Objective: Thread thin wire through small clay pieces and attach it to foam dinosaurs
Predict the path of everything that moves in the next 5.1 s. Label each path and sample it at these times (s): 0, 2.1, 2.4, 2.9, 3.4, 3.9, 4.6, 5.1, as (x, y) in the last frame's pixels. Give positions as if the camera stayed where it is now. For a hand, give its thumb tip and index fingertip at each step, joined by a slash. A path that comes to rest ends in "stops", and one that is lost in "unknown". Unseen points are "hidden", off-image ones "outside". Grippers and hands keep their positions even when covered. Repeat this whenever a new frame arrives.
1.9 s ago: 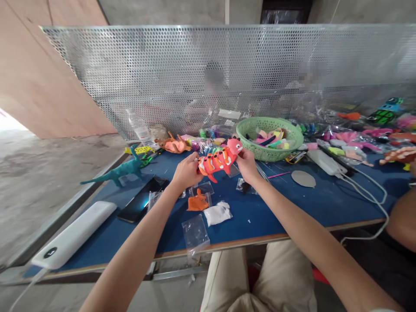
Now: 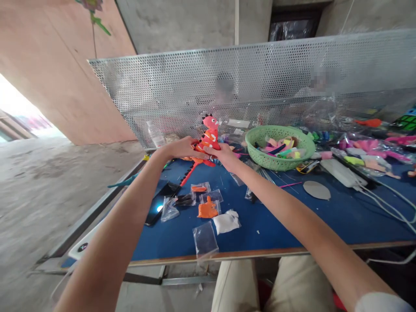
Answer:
red toy dinosaur: (205, 147) (179, 144) stops
lump of black clay: (253, 197) (257, 187) (259, 189) (256, 186) (251, 191) (248, 182) (244, 168) (246, 167)
left hand: (204, 157)/(198, 154) (184, 145)/(183, 149) (208, 167)/(212, 163) (212, 176)/(220, 165) (217, 188)/(214, 186) (220, 187)/(227, 184) (230, 181)/(231, 179) (224, 175)/(229, 170)
right hand: (204, 149)/(204, 149) (247, 190)/(242, 191) (252, 183)/(248, 184) (253, 197)/(246, 186) (254, 200)/(244, 197) (247, 189)/(246, 189) (241, 174)/(240, 173) (244, 173)/(240, 173)

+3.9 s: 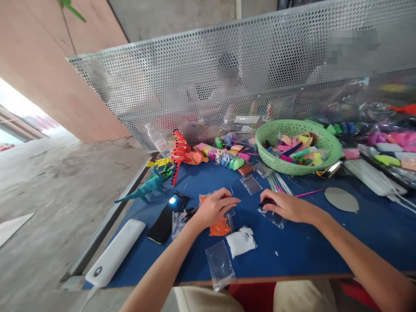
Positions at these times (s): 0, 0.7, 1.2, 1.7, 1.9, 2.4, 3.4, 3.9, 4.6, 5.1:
bag of white clay: (241, 242) (241, 242) (241, 242) (241, 242) (241, 242) (244, 236) (246, 204) stops
lump of black clay: (267, 204) (263, 193) (263, 187) (265, 188) (265, 189) (267, 190) hidden hidden hidden hidden
left hand: (233, 206)/(241, 201) (245, 204)/(246, 199) (238, 193)/(242, 186) (252, 208)/(253, 198) (254, 207)/(252, 190) (248, 246)/(244, 228) (251, 206)/(250, 204) (248, 206)/(251, 205) (251, 210)/(253, 208) (251, 204)/(252, 201)
right hand: (264, 208)/(262, 204) (259, 196)/(256, 191) (261, 190)/(255, 187) (261, 211)/(254, 195) (257, 211)/(247, 205) (267, 185)/(261, 181) (256, 202)/(252, 200) (255, 205)/(252, 203) (253, 204)/(256, 206) (258, 206)/(251, 201)

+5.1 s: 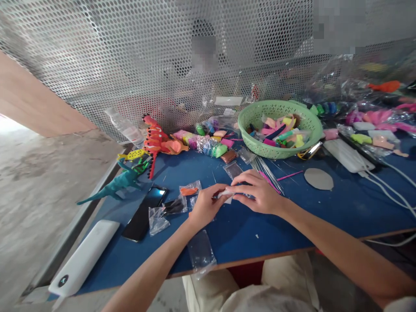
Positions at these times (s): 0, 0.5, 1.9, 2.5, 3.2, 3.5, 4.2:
bag of white clay: (226, 195) (227, 198) (229, 203) (226, 206) (224, 201) (223, 206) (224, 213)
left hand: (230, 194)/(231, 191) (228, 194)/(229, 191) (224, 202)/(222, 213) (226, 201)/(219, 210) (222, 194)/(218, 206) (224, 198)/(219, 209) (226, 200)/(220, 209)
right hand: (236, 196)/(228, 192) (236, 192)/(229, 191) (236, 198)/(232, 200) (232, 200)/(233, 200) (232, 197)/(231, 197) (228, 205)/(229, 199) (230, 213)/(228, 207)

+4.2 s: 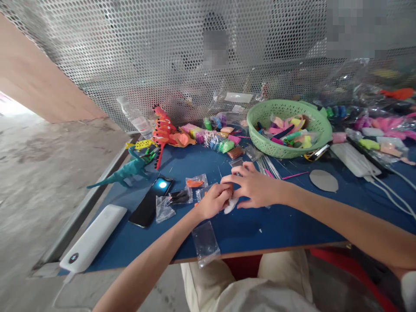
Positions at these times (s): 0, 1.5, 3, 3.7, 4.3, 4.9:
bag of white clay: (231, 205) (233, 184) (210, 159) stops
lump of black clay: hidden hidden (261, 177) (255, 191) hidden hidden
small bag of black clay: (181, 197) (181, 197) (181, 197) (181, 197) (195, 188) (209, 180)
left hand: (233, 193)/(227, 201) (235, 188)/(233, 181) unknown
right hand: (236, 205)/(234, 200) (235, 180)/(233, 184) (260, 184)/(257, 175) (257, 200)/(244, 192) outside (252, 205)/(251, 204)

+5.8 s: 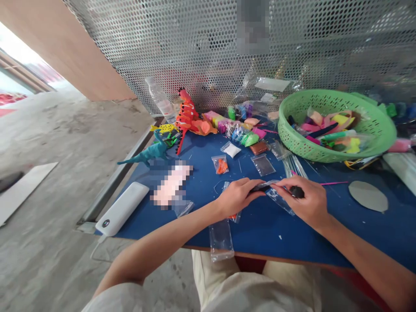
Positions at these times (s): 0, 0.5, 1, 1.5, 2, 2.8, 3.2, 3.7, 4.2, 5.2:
lump of black clay: (296, 192) (296, 191) (294, 195) (303, 191) (299, 205) (294, 197) (287, 193) (286, 194) (280, 187) (287, 187)
left hand: (264, 196)/(265, 184) (265, 198)/(266, 187) (265, 198)/(266, 188) (256, 182)/(255, 171) (267, 204)/(269, 187) (251, 193)/(266, 180) (266, 205)/(269, 183) (268, 203)/(265, 183) (264, 199)/(263, 179) (262, 200)/(264, 181)
right hand: (275, 188)/(277, 185) (276, 189)/(279, 187) (276, 193)/(277, 191) (283, 187)/(285, 186) (279, 198)/(277, 197) (274, 199)/(271, 197) (270, 197)/(269, 197) (274, 197)/(274, 192) (283, 194)/(272, 182) (279, 194)/(274, 186)

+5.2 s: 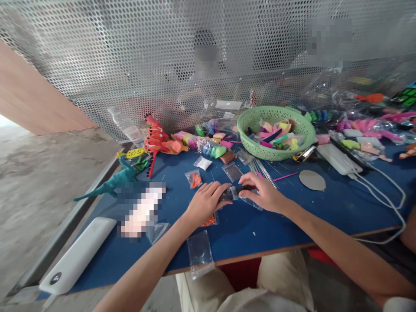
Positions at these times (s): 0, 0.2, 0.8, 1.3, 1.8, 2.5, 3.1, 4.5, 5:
lump of black clay: (247, 187) (242, 193) (242, 191) (237, 187) (236, 194) (238, 185) (238, 189) (233, 194) hidden
left hand: (231, 204)/(230, 186) (232, 205)/(231, 188) (234, 203)/(232, 188) (225, 193)/(228, 191) (226, 195)/(230, 193) (234, 198)/(232, 186) (236, 198)/(229, 185) (225, 194)/(222, 195) (227, 193)/(224, 193)

